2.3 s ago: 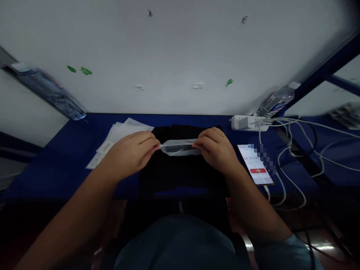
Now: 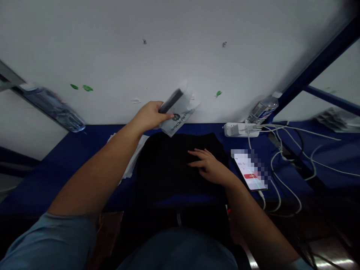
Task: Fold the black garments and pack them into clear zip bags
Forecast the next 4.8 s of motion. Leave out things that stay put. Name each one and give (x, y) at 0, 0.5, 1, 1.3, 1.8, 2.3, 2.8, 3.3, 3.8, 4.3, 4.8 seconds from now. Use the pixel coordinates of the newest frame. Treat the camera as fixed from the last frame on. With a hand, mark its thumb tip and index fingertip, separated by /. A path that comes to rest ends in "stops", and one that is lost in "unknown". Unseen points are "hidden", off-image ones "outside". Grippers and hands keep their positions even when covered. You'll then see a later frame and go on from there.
clear zip bag with black garment inside: (179, 107) (177, 124) (178, 125) (174, 126) stops
black garment: (180, 173) (180, 173) (180, 173) (180, 173) (180, 173) (180, 173) (180, 173) (180, 175) (181, 161) stops
left hand: (173, 116)/(170, 114) (170, 127)/(177, 120) (175, 132)/(177, 120) (169, 155)/(172, 146) (154, 171)/(165, 162) (151, 184)/(161, 174) (145, 187)/(158, 180) (138, 205)/(149, 200) (154, 142)/(153, 144) (168, 160)/(169, 145) (170, 165)/(170, 151)
right hand: (201, 169)/(186, 166) (199, 171)/(187, 171) (199, 172)/(187, 171) (200, 171)/(189, 171) (198, 182)/(187, 173) (221, 189)/(199, 172) (234, 196)/(210, 180) (234, 186)/(227, 184) (211, 142)/(211, 142) (197, 157)/(193, 144) (193, 161)/(193, 148)

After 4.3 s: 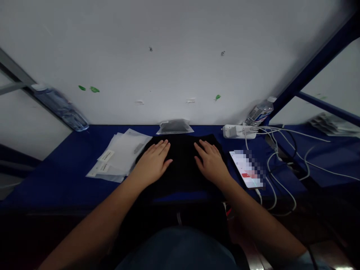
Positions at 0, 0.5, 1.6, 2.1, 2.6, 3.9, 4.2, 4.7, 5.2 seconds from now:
black garment: (182, 159) (182, 159) (182, 159) (183, 159) (177, 159) (173, 161) (177, 160) stops
left hand: (170, 158)/(171, 144) (171, 164)/(171, 150) (170, 167)/(175, 155) (172, 167)/(172, 152) (172, 167)/(170, 151) (172, 166)/(171, 150) (173, 167)/(172, 151) (170, 163)/(171, 148) (170, 166)/(173, 155)
right hand: (197, 156)/(193, 143) (193, 161)/(193, 148) (216, 165)/(205, 153) (222, 167)/(214, 152) (197, 159)/(187, 148) (189, 170)/(179, 154) (194, 168)/(180, 157) (220, 166)/(202, 154) (204, 166)/(199, 155)

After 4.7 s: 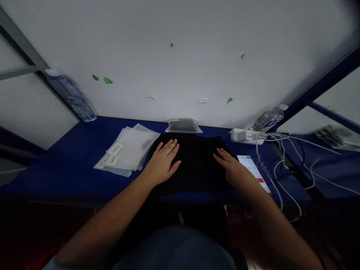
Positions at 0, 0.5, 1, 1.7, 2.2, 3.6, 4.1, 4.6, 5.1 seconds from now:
black garment: (188, 159) (188, 159) (188, 159) (188, 160) (174, 156) (181, 158) (185, 159) stops
clear zip bag with white label: (133, 146) (133, 146) (133, 146) (133, 146) (133, 146) (133, 146) (134, 142) (132, 145) (165, 150)
left hand: (180, 161)/(181, 146) (179, 163)/(182, 153) (180, 168)/(180, 148) (180, 166)/(174, 147) (168, 151)/(166, 136) (175, 163)/(176, 146) (143, 151)/(138, 140) (142, 149)/(142, 146) (170, 162)/(168, 155)
right hand: (229, 168)/(211, 154) (213, 167)/(208, 155) (212, 167)/(213, 154) (221, 164)/(217, 153) (185, 152)/(180, 140) (193, 159)/(190, 148) (205, 166)/(201, 157) (207, 175)/(200, 159) (208, 175)/(198, 159)

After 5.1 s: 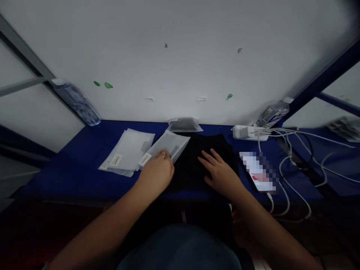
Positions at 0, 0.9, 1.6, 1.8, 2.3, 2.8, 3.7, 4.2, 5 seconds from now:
black garment: (187, 160) (189, 157) (186, 158) (186, 157) (186, 157) (189, 157) (190, 156) (187, 153) (186, 150)
clear zip bag with white label: (165, 150) (169, 153) (169, 153) (170, 151) (170, 153) (169, 152) (169, 153) (172, 150) (174, 153)
left hand: (169, 162)/(168, 155) (180, 158)/(180, 150) (182, 159)/(182, 148) (183, 160)/(180, 149) (181, 164)/(178, 151) (185, 159)/(180, 145) (184, 151)/(180, 141) (186, 150)/(182, 139) (188, 154)/(183, 143)
right hand: (209, 174)/(199, 158) (196, 168)/(190, 149) (188, 174)/(180, 162) (184, 167)/(181, 153) (187, 170)/(179, 161) (200, 163)/(201, 153) (195, 161)/(195, 146) (186, 158)/(187, 143) (192, 145)/(174, 141)

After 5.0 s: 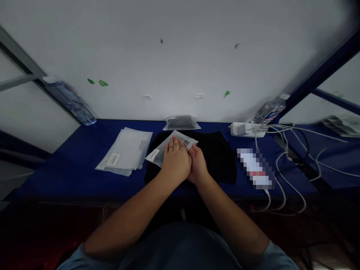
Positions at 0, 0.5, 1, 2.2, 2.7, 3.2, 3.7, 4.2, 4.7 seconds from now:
left hand: (186, 152)/(181, 141) (181, 155)/(177, 141) (182, 161)/(180, 145) (172, 173)/(185, 162) (174, 173)/(186, 167) (175, 169)/(184, 160) (171, 168)/(182, 161) (172, 169)/(183, 165) (169, 166)/(179, 158)
right hand: (189, 143)/(172, 139) (196, 154)/(180, 157) (193, 158)/(186, 148) (189, 162)/(184, 162) (189, 161)/(186, 163) (178, 171)/(178, 169) (183, 163)/(179, 166) (182, 163)/(182, 165) (190, 160)/(189, 163)

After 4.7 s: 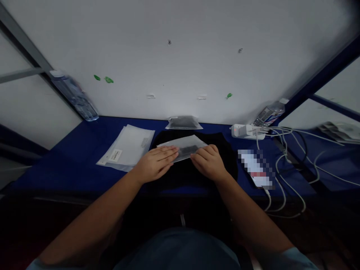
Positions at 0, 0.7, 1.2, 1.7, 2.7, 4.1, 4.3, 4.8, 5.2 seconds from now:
black garment: (183, 149) (183, 148) (183, 147) (182, 148) (188, 118) stops
clear zip bag with white label: (181, 149) (179, 148) (180, 147) (178, 148) (184, 118) stops
left hand: (172, 163)/(183, 154) (171, 160)/(182, 153) (169, 158)/(179, 150) (174, 154)/(182, 145) (183, 120)/(189, 115) (176, 176)/(182, 158) (173, 177)/(180, 163) (166, 168)/(176, 160) (158, 168)/(169, 160)
right hand: (192, 158)/(192, 161) (198, 156)/(201, 160) (201, 155)/(204, 160) (196, 162)/(196, 161) (203, 152)/(199, 149) (204, 155)/(199, 145) (205, 175)/(199, 159) (212, 173)/(201, 166) (221, 170)/(211, 166)

